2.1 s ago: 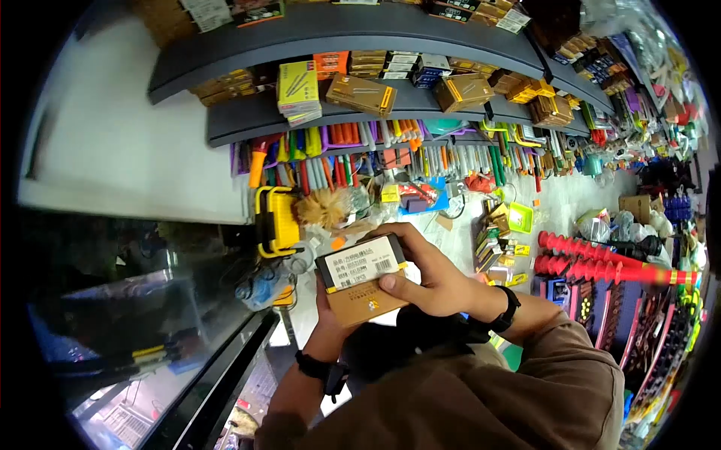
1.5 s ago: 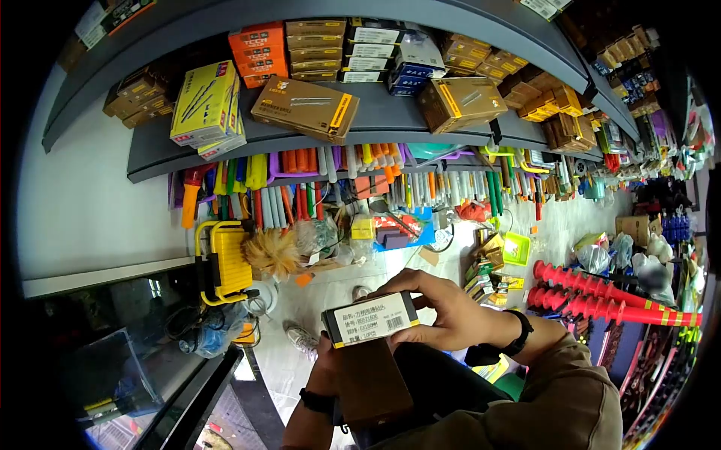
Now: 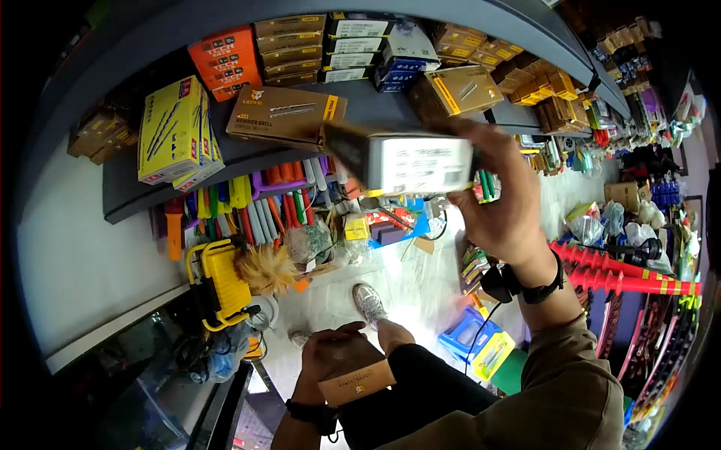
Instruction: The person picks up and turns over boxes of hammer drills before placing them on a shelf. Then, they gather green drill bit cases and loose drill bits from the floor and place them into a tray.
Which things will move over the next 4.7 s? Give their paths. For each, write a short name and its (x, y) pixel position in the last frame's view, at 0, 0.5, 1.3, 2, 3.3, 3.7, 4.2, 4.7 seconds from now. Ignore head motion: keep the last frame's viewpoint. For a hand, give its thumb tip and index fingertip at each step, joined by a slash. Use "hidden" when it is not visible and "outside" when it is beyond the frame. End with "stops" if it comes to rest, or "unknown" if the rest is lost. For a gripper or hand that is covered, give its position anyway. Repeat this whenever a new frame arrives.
black drill box with white label: (403, 160) (382, 39) (357, 19) hidden (365, 20) stops
brown hammer drill box: (354, 369) (316, 407) (314, 409) outside hidden outside outside (587, 379)
left hand: (309, 333)/(347, 334) (271, 381)/(311, 373) (277, 383)/(309, 376) outside unknown
right hand: (449, 179)/(458, 128) (408, 49)/(414, 27) (375, 24)/(393, 16) unknown

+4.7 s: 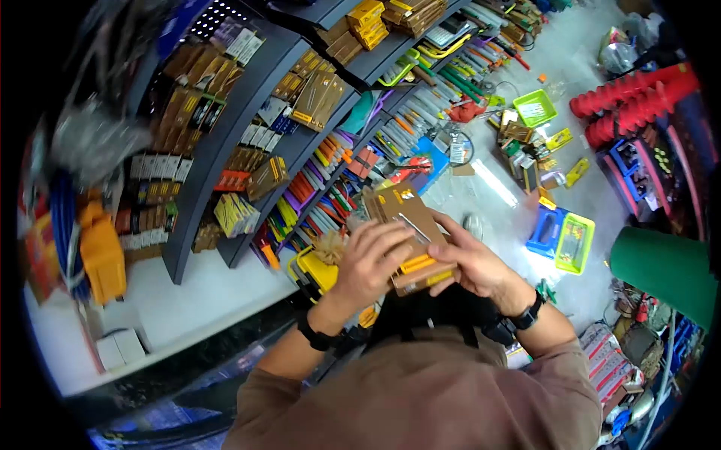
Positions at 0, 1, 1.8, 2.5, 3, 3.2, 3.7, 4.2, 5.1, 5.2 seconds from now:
brown hammer drill box: (410, 236) (332, 127) (273, 109) hidden hidden hidden hidden hidden hidden hidden
left hand: (406, 263)/(409, 245) (344, 154)/(328, 150) (260, 119)/(268, 112) (263, 113)/(260, 116) (280, 100)/(275, 103) (352, 115)/(345, 110) (530, 356)/(539, 349) (505, 436)/(513, 430) (553, 367)/(554, 359) (547, 356)/(550, 347)
right hand: (432, 244)/(426, 214) (360, 132)/(345, 108) (290, 116)/(280, 101) (540, 130)/(537, 120) (579, 327)/(586, 321) (545, 406)/(551, 402) outside outside (507, 393)/(502, 391) (508, 377)/(502, 377)

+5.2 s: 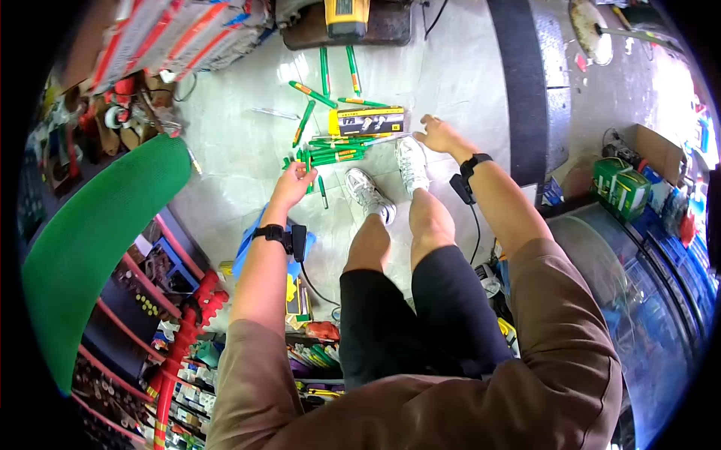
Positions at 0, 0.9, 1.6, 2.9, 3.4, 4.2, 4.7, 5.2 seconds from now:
black and yellow drill box: (371, 123) (374, 129) outside hidden outside outside outside outside
yellow hammer drill box: (363, 112) (362, 111) hidden hidden hidden outside outside outside
left hand: (316, 168)/(306, 164) (359, 135)/(341, 120) outside/(319, 449) unknown
right hand: (414, 133)/(425, 121) (398, 105)/(397, 104) outside/(494, 413) unknown

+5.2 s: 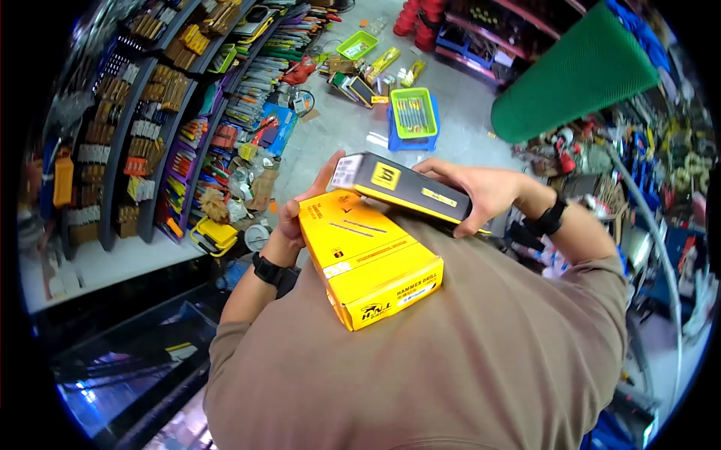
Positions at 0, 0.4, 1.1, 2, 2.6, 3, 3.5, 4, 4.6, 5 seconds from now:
black and yellow drill box: (406, 191) (390, 198) (271, 206) (207, 178) (244, 66) (245, 62) (217, 67) (231, 57) (337, 42) (366, 88)
yellow hammer drill box: (370, 256) (399, 252) (284, 181) (218, 149) hidden hidden hidden hidden (255, 11) (270, 32)
left hand: (289, 200)/(348, 157) (298, 190)/(352, 160) (191, 176)/(234, 157) (190, 108)/(222, 105) unknown
right hand: (454, 239)/(409, 182) (449, 186)/(374, 151) (205, 161)/(158, 172) (163, 64)/(145, 74) outside outside outside outside outside (362, 58)/(357, 58)

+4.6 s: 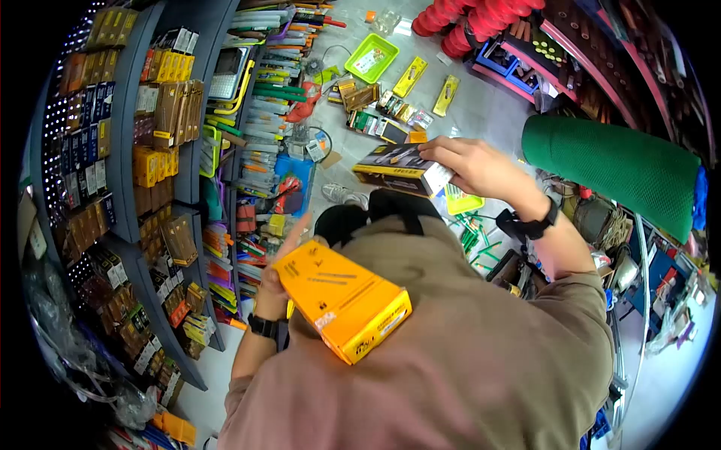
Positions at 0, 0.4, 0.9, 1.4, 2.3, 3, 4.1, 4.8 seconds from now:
black and yellow drill box: (403, 169) (399, 134) (400, 144) (400, 144) (400, 144) (400, 144) hidden hidden
yellow hammer drill box: (341, 298) (344, 267) (344, 272) (304, 304) (258, 342) (221, 121) (224, 29) (204, 16)
left hand: (274, 278)/(310, 215) (298, 236)/(319, 234) (297, 241)/(316, 237) (283, 298)/(289, 246) (241, 327)/(246, 302) (205, 97)/(237, 105) (164, 65)/(144, 63) (161, 70)/(160, 40)
right hand: (449, 168)/(429, 154) (410, 132)/(401, 128) (382, 157)/(371, 140) (309, 354)/(270, 342) (268, 381)/(233, 383) (229, 90)/(218, 68) (241, 25)/(241, 13) outside

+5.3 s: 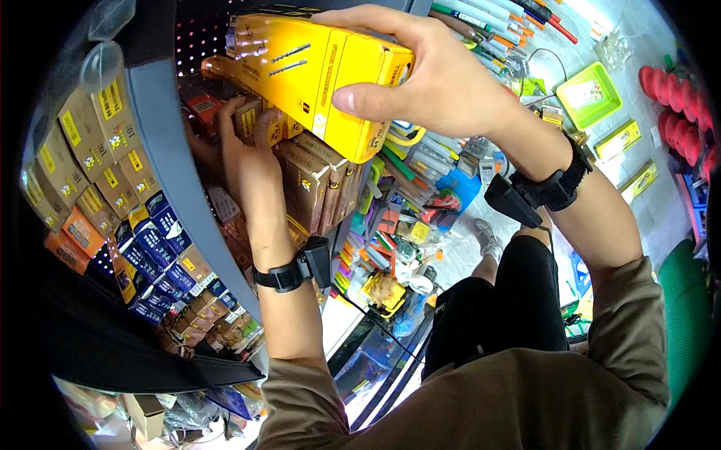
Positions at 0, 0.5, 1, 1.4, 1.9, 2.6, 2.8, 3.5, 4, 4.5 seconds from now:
yellow hammer drill box: (321, 79) (348, 98) (337, 140) (343, 136) (363, 28) outside outside outside outside (354, 18)
orange and grey drill box: (204, 110) (193, 118) (196, 102) (204, 108) (209, 109) hidden hidden (322, 345) (337, 343) (338, 339)
slim brown drill box: (246, 117) hidden hidden hidden (243, 115) hidden hidden hidden (359, 317) (352, 314)
left hand: (268, 114)/(241, 98) (231, 110)/(216, 105) (228, 114)/(214, 106) (239, 125)/(227, 107) (260, 112)/(242, 92) (294, 195)/(250, 186) (301, 216)/(263, 204) (276, 309)/(348, 249) (316, 351)/(335, 309) (318, 342)/(332, 316)
right hand: (335, 104)/(328, 27) (380, 123)/(351, 29) (390, 179)/(325, 93) (405, 160)/(360, 90) (426, 54)/outside (256, 139)/(229, 104) (249, 129)/(237, 102) (397, 338)/(382, 356) outside (432, 40)/(462, 9)

